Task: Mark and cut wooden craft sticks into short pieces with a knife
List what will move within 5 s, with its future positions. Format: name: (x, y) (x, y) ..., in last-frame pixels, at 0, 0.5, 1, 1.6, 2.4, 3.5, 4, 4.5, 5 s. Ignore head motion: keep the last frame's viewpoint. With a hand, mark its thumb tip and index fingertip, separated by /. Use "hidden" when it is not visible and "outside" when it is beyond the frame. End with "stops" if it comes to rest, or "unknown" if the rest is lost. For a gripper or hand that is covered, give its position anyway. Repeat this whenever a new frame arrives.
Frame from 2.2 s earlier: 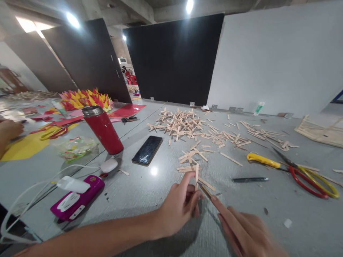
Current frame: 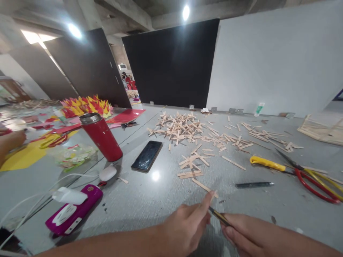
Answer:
wooden craft stick: (213, 198) (217, 200) (212, 192) (205, 191) (206, 187) (214, 186) (218, 234) (197, 201) (207, 195)
slim gold craft knife: (221, 218) (225, 214) (220, 217) (225, 207) (217, 208) (233, 212) (226, 233) (253, 187) (230, 197)
left hand: (205, 218)/(214, 190) (207, 217)/(219, 192) (205, 201)/(203, 176) (208, 205)/(202, 177) (199, 199)/(204, 205) (211, 194)/(205, 206) outside/(221, 224) (215, 203)/(201, 190) (207, 199)/(208, 202)
right hand: (230, 245)/(212, 242) (223, 224)/(238, 242) (207, 227)/(214, 239) (219, 213)/(218, 213) (213, 211)/(222, 229) (226, 212)/(229, 231) (222, 231)/(227, 248) (247, 188)/(254, 203) (249, 214)/(224, 192)

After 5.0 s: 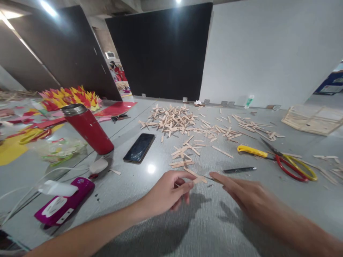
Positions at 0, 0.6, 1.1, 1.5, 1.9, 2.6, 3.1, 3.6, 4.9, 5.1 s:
wooden craft stick: (196, 181) (198, 180) (198, 180) (198, 182) (192, 178) (191, 192) (194, 190) (182, 202) (196, 203) (196, 204)
slim gold craft knife: (217, 181) (213, 188) (214, 187) (214, 188) (216, 183) (268, 146) (304, 161) stops
large yellow utility knife: (254, 151) (254, 151) (254, 151) (254, 151) (254, 151) (254, 151) (249, 151) hidden (245, 197) (244, 199)
left hand: (196, 183)/(197, 187) (192, 180)/(191, 193) (193, 181)/(191, 194) (194, 183)/(191, 194) (189, 179)/(189, 189) (190, 186)/(187, 194) (191, 187)/(186, 198) (191, 192)/(191, 205) (201, 210)/(206, 193) (201, 208)/(206, 193)
right hand: (233, 194)/(212, 178) (242, 200)/(212, 184) (246, 200)/(214, 184) (247, 201)/(214, 185) (239, 194)/(216, 184) (263, 150)/(261, 148) (252, 156)/(249, 148) unknown

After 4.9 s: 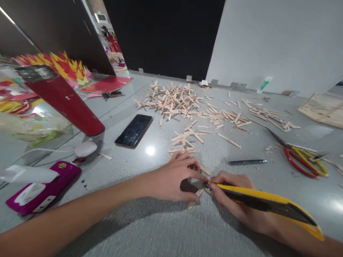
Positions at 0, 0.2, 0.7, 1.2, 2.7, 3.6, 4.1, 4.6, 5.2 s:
large yellow utility knife: (265, 203) (264, 206) (262, 199) (259, 197) (268, 214) (264, 199) (264, 203) (264, 200) (256, 187)
left hand: (202, 204)/(209, 186) (203, 202)/(209, 186) (204, 209)/(214, 183) (204, 208)/(212, 182) (207, 213)/(205, 191) (206, 214)/(209, 186) (208, 211)/(207, 188) (207, 209)/(206, 189) (208, 211)/(211, 185)
right hand: (212, 185)/(216, 199) (208, 185)/(215, 199) (209, 182)/(218, 199) (209, 182)/(218, 199) (208, 184)/(219, 198) (210, 180)/(222, 198) (207, 183)/(220, 198) (208, 180)/(223, 198) (209, 178)/(223, 196)

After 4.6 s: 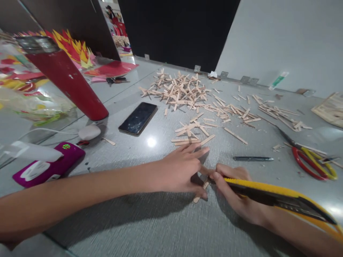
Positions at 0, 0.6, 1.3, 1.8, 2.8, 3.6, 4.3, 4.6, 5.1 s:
wooden craft stick: (203, 188) (204, 189) (204, 189) (199, 180) (204, 170) (206, 182) (207, 180) stops
large yellow utility knife: (279, 197) (273, 184) (275, 193) (277, 193) (284, 185) (276, 187) (276, 192) (274, 192) (273, 200)
left hand: (209, 201)/(208, 181) (210, 203)/(213, 178) (209, 202)/(206, 183) (204, 191)/(207, 174) (204, 186)/(208, 172) (211, 203)/(218, 172) (211, 195)/(215, 178) (211, 194)/(213, 178) (211, 190)/(213, 177)
right hand: (212, 173)/(226, 191) (213, 171)/(227, 190) (212, 173)/(228, 190) (214, 178)/(223, 195) (222, 164)/(227, 184) (213, 170)/(226, 189) (213, 171)/(225, 188) (213, 171)/(222, 188) (213, 172)/(220, 189)

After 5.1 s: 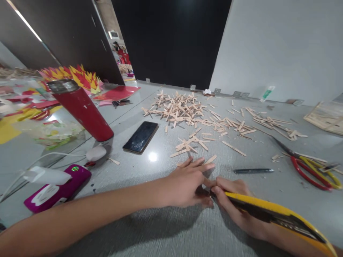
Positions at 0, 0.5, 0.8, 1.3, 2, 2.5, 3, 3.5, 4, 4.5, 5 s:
wooden craft stick: (210, 194) (209, 196) (203, 190) (211, 184) (208, 200) (209, 195) (209, 197) stops
large yellow utility knife: (273, 213) (273, 210) (308, 213) (284, 194) (316, 227) (274, 203) (265, 200) (261, 206) (262, 218) (260, 212) (264, 217)
left hand: (213, 207)/(215, 192) (213, 210)/(217, 192) (209, 214)/(211, 192) (197, 185)/(198, 188) (202, 194)/(210, 182) (213, 222)/(213, 195) (212, 221)/(205, 198) (214, 224)/(210, 196) (211, 222)/(209, 197) stops
right hand: (213, 187)/(222, 205) (213, 189)/(221, 206) (228, 177)/(223, 179) (277, 168)/(268, 164) (245, 186)/(241, 197) (213, 187)/(225, 206) (211, 190)/(225, 209) (211, 190)/(219, 208) (211, 198)/(218, 209) stops

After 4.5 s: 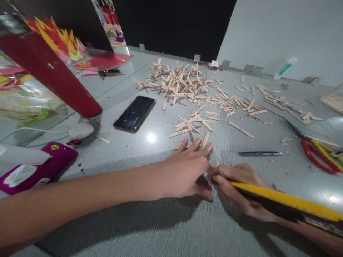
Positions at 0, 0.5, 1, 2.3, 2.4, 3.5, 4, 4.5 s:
wooden craft stick: (212, 181) (213, 180) (213, 179) (207, 178) (207, 175) (248, 148) (251, 151) (228, 154)
large yellow utility knife: (284, 204) (288, 209) (291, 198) (301, 197) (300, 203) (304, 216) stops
left hand: (214, 204)/(212, 181) (212, 203)/(213, 180) (213, 203)/(211, 184) (204, 197)/(213, 176) (201, 197)/(213, 169) (238, 146)/(229, 159) (246, 153)/(230, 160) (227, 160)/(218, 167)
right hand: (217, 181)/(226, 194) (217, 183)/(224, 194) (216, 177)/(228, 192) (221, 173)/(225, 189) (223, 171)/(223, 182) (302, 154)/(304, 146) (332, 159)/(337, 152) (337, 159)/(315, 151)

